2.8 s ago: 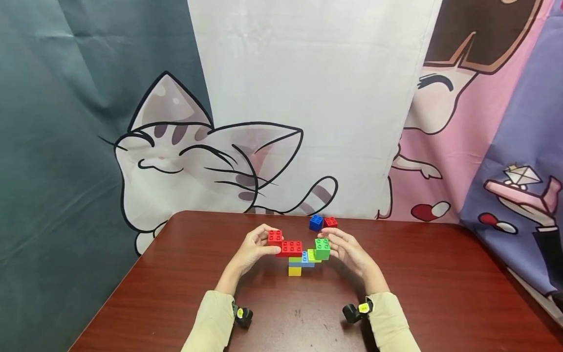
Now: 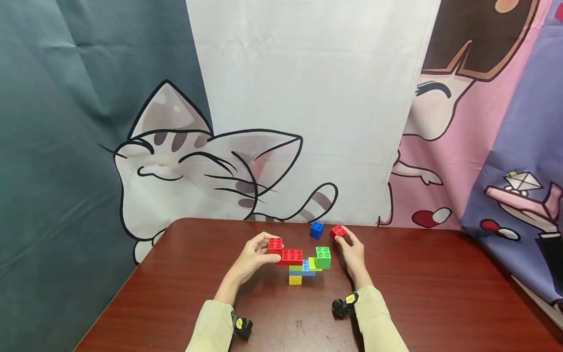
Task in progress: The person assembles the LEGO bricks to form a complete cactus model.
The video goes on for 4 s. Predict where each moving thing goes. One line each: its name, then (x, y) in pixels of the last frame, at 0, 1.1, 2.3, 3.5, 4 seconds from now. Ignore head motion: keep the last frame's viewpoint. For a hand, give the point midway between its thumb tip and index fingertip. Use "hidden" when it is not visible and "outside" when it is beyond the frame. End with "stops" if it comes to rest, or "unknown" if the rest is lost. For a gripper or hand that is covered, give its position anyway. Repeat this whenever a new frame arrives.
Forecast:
red square LEGO brick: (338, 233) (332, 239) (310, 232) (296, 246) (296, 247)
right hand: (340, 233) (338, 238) (312, 229) (296, 242) (295, 244)

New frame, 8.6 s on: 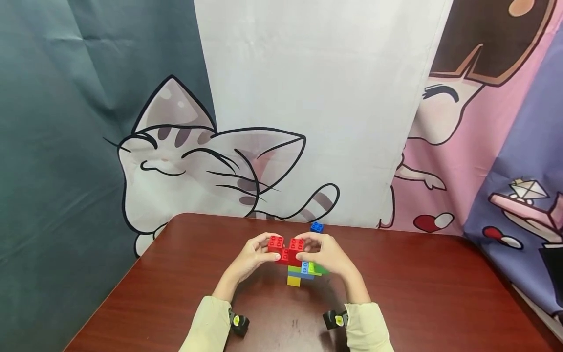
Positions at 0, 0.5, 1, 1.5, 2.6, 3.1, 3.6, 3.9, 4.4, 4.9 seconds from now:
dark blue square LEGO brick: (317, 228) (317, 228) (317, 228) (317, 228) (316, 230) (316, 235) (323, 239) (330, 239) (328, 244) (330, 236)
right hand: (295, 249) (302, 244) (320, 231) (321, 226) (319, 229) (320, 231) (331, 235) (336, 237) (335, 242) (335, 231)

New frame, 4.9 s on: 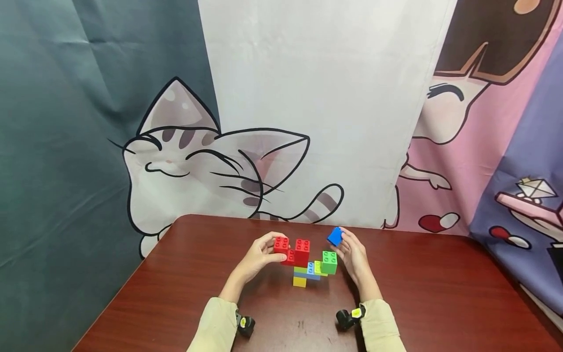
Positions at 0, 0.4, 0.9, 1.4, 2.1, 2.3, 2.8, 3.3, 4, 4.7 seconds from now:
dark blue square LEGO brick: (335, 237) (336, 227) (320, 228) (310, 232) (304, 237) stops
right hand: (340, 231) (342, 223) (324, 222) (313, 226) (304, 232) (302, 235) stops

